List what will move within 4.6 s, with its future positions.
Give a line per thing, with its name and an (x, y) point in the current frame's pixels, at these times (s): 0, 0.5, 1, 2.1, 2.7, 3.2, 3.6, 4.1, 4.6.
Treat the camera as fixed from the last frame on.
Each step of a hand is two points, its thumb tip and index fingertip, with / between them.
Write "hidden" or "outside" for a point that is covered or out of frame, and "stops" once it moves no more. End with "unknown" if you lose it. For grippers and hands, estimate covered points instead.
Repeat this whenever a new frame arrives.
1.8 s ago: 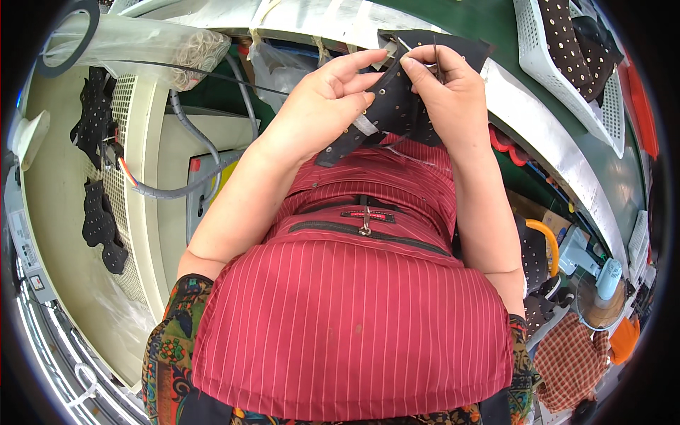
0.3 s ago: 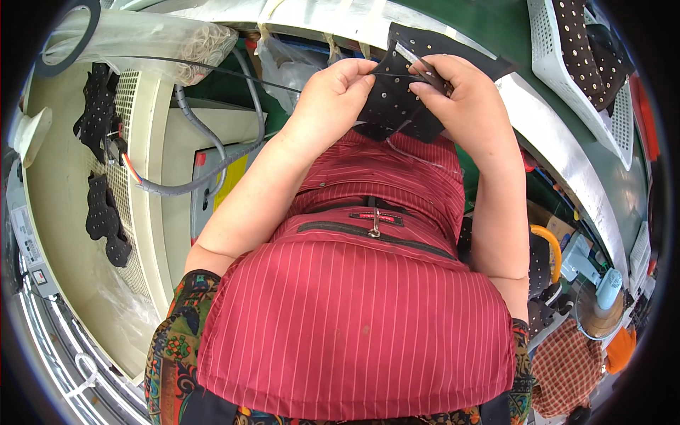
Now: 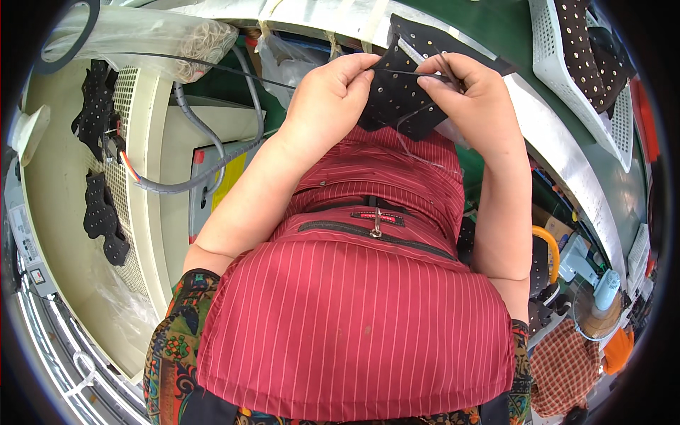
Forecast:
black studded fabric boot panel: (406, 83) (404, 76) (405, 87) (422, 127) (421, 121) (420, 124) (419, 140) (416, 150) (411, 153)
orange-handled thread snips: (450, 74) (454, 91) (461, 95) (466, 97) (468, 92) (475, 152) (474, 125) (475, 122) (455, 145)
thin black tape strip: (399, 72) (398, 75) (400, 76) (427, 84) (418, 90) (431, 105) (431, 107) (429, 111) (419, 117)
left hand: (367, 74)/(373, 61) (368, 73)/(375, 57) (370, 83)/(387, 54) (397, 107)/(413, 95) (396, 95)/(393, 89) (404, 101)/(407, 90) (406, 115)/(410, 111) (405, 117)/(410, 114) (401, 115)/(406, 115)
right hand: (425, 83)/(426, 75) (425, 89)/(429, 79) (430, 88)/(429, 81) (442, 71)/(435, 75) (435, 91)/(439, 96) (446, 119)/(456, 111) (456, 101)/(444, 105) (443, 120)/(445, 94) (438, 134)/(437, 119)

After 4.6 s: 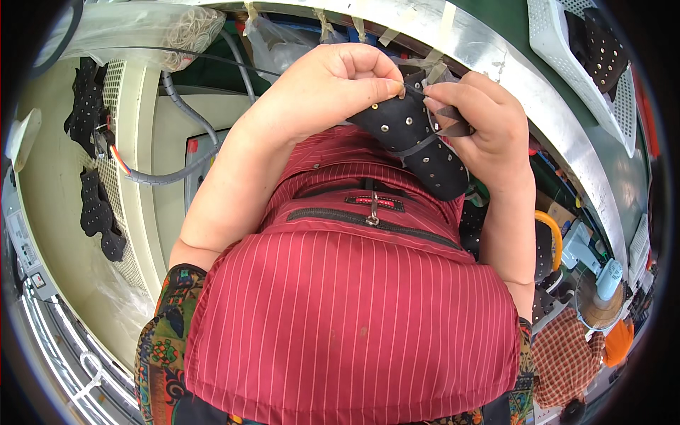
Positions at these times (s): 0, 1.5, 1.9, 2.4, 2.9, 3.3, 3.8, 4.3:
black studded fabric boot panel: (407, 130) (406, 146) (404, 144) (402, 144) (402, 138) (403, 143) (402, 143) (402, 106)
orange-handled thread snips: (455, 121) (485, 114) (486, 137) (463, 126) (458, 118) (463, 134) (464, 122) (482, 120)
thin black tape strip: (415, 91) (415, 104) (416, 99) (414, 102) (412, 112) (414, 124) (413, 121) (411, 101)
left hand: (395, 89)/(401, 90) (390, 114)/(396, 112) (391, 108)/(396, 106) (391, 110)/(397, 108) (388, 108)/(391, 108) (394, 121)/(395, 117) (379, 134)/(394, 113) (370, 108)/(378, 65)
right hand: (437, 110)/(434, 93) (457, 100)/(444, 92) (460, 111)/(464, 92) (437, 112)/(436, 85) (431, 124)/(421, 113) (434, 132)/(429, 131) (431, 119)/(427, 119) (447, 115)/(448, 106)

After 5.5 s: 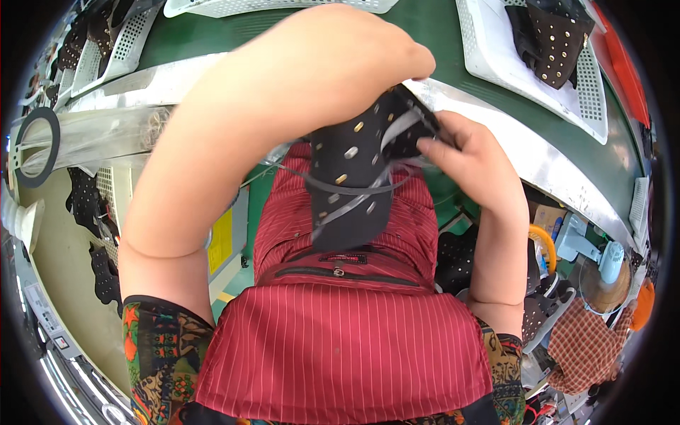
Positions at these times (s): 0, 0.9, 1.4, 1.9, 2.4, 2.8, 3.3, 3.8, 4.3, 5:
black studded fabric boot panel: (359, 149) (392, 126) (389, 127) (405, 107) (377, 129) (373, 128) (372, 130) (373, 130) (378, 128) (373, 131)
orange-handled thread snips: (444, 135) (481, 119) (493, 100) (378, 162) (436, 106) (422, 126) (418, 131) (409, 96) (408, 104) (391, 118)
thin black tape strip: (361, 190) (433, 103) (434, 85) (380, 112) (373, 121) (379, 117) (377, 119) (379, 122) (379, 126) (371, 123)
left hand: (384, 76)/(406, 68) (378, 113)/(392, 96) (381, 119)/(397, 90) (387, 98)/(385, 82) (371, 79)/(366, 79) (367, 85)/(366, 86) (366, 98)/(371, 95) (361, 106)/(368, 99) (361, 113)/(363, 105) (359, 107)/(356, 101)
right hand: (427, 142)/(423, 133) (456, 113)/(461, 104) (468, 83)/(472, 73) (375, 163)/(370, 134) (439, 109)/(428, 91) (423, 108)/(403, 103) (420, 112)/(400, 113) (405, 104)/(408, 90) (411, 116)/(415, 102) (398, 128)/(399, 133)

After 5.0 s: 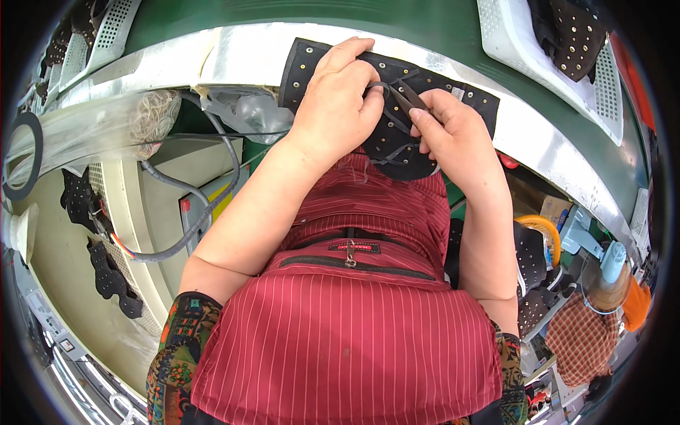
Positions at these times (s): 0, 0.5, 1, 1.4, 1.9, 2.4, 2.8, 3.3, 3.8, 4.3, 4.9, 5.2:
black studded fabric boot panel: (389, 115) (390, 115) (388, 116) (387, 116) (387, 115) (385, 113) (383, 111) (376, 120) (402, 112) (414, 114) (405, 112) (402, 112)
orange-handled thread snips: (410, 102) (409, 102) (410, 100) (408, 97) (412, 99) (433, 111) (432, 111) (423, 96) (500, 113) (505, 114) stops
thin black tape strip: (388, 106) (389, 108) (388, 108) (387, 109) (386, 107) (382, 106) (385, 104) (397, 91) (456, 98) (455, 94) stops
right hand: (417, 113)/(418, 118) (417, 112)/(417, 116) (414, 110)/(413, 110) (415, 106)/(416, 113) (417, 108)/(414, 111) (428, 104)/(421, 107) (420, 132)/(428, 126) (389, 107)/(391, 93) (476, 107)/(473, 99) (479, 105)/(477, 106) (483, 103)/(488, 107) (481, 100)/(487, 109)

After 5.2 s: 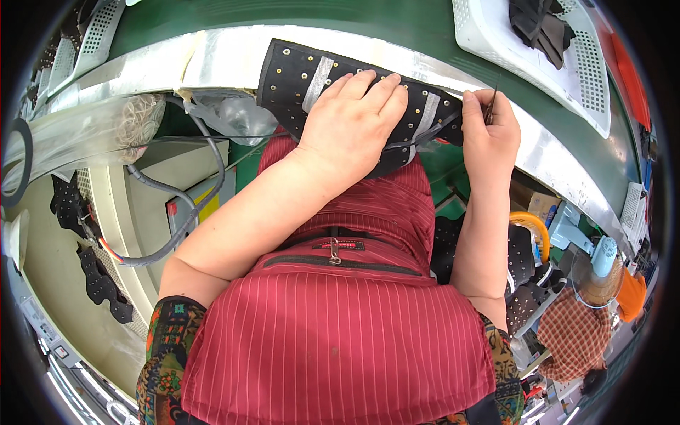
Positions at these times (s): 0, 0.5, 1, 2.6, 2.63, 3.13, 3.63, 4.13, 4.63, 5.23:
black studded fabric boot panel: (382, 112) (380, 110) (379, 112) (380, 176) (377, 182) (353, 199) (351, 182) (369, 198) (408, 126) (388, 109)
orange-handled thread snips: (490, 109) (481, 110) (475, 105) (495, 128) (497, 130) (457, 173) (449, 187) (469, 177) (457, 99) (432, 113)
thin black tape strip: (440, 88) (440, 95) (437, 93) (419, 118) (419, 122) (361, 144) (344, 138) (372, 152) hidden hidden
left hand: (375, 119)/(401, 87) (381, 120)/(411, 87) (389, 122)/(416, 89) (390, 139)/(391, 126) (386, 145)/(390, 133) (335, 168)/(340, 158) (328, 167)/(327, 153) (352, 173)/(349, 161) (370, 73)/(363, 69) (358, 93)/(357, 87)
right hand: (463, 98)/(469, 106) (461, 104)/(466, 116) (459, 103)/(466, 114) (451, 121)/(454, 122) (451, 123)/(454, 124) (415, 168)/(427, 161) (405, 193)/(417, 190) (434, 180)/(441, 181) (442, 96)/(444, 86) (424, 119)/(436, 95)

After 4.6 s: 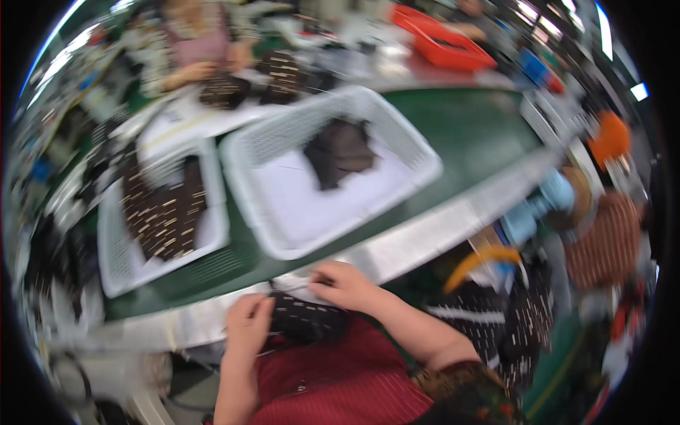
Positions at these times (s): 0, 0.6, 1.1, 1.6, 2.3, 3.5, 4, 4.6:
black studded fabric boot panel: (305, 317) (291, 313) (301, 306) (302, 308) (300, 308) (295, 308) (290, 312) (290, 312)
orange-handled thread snips: (322, 279) (314, 299) (325, 271) (324, 258) (321, 269) (308, 285) (291, 287) (290, 283)
left hand: (267, 303)/(263, 301) (274, 311)/(271, 308) (282, 283)/(280, 283) (282, 270)/(278, 270) (283, 275)/(281, 276) (277, 285)/(273, 287) (260, 283)/(258, 289) (261, 281)/(258, 287)
right hand: (312, 286)/(311, 278) (314, 304)/(309, 288) (316, 277)/(318, 268) (320, 266)/(322, 256) (322, 275)/(320, 265) (310, 286)/(311, 279) (301, 288)/(305, 281) (299, 288)/(305, 281)

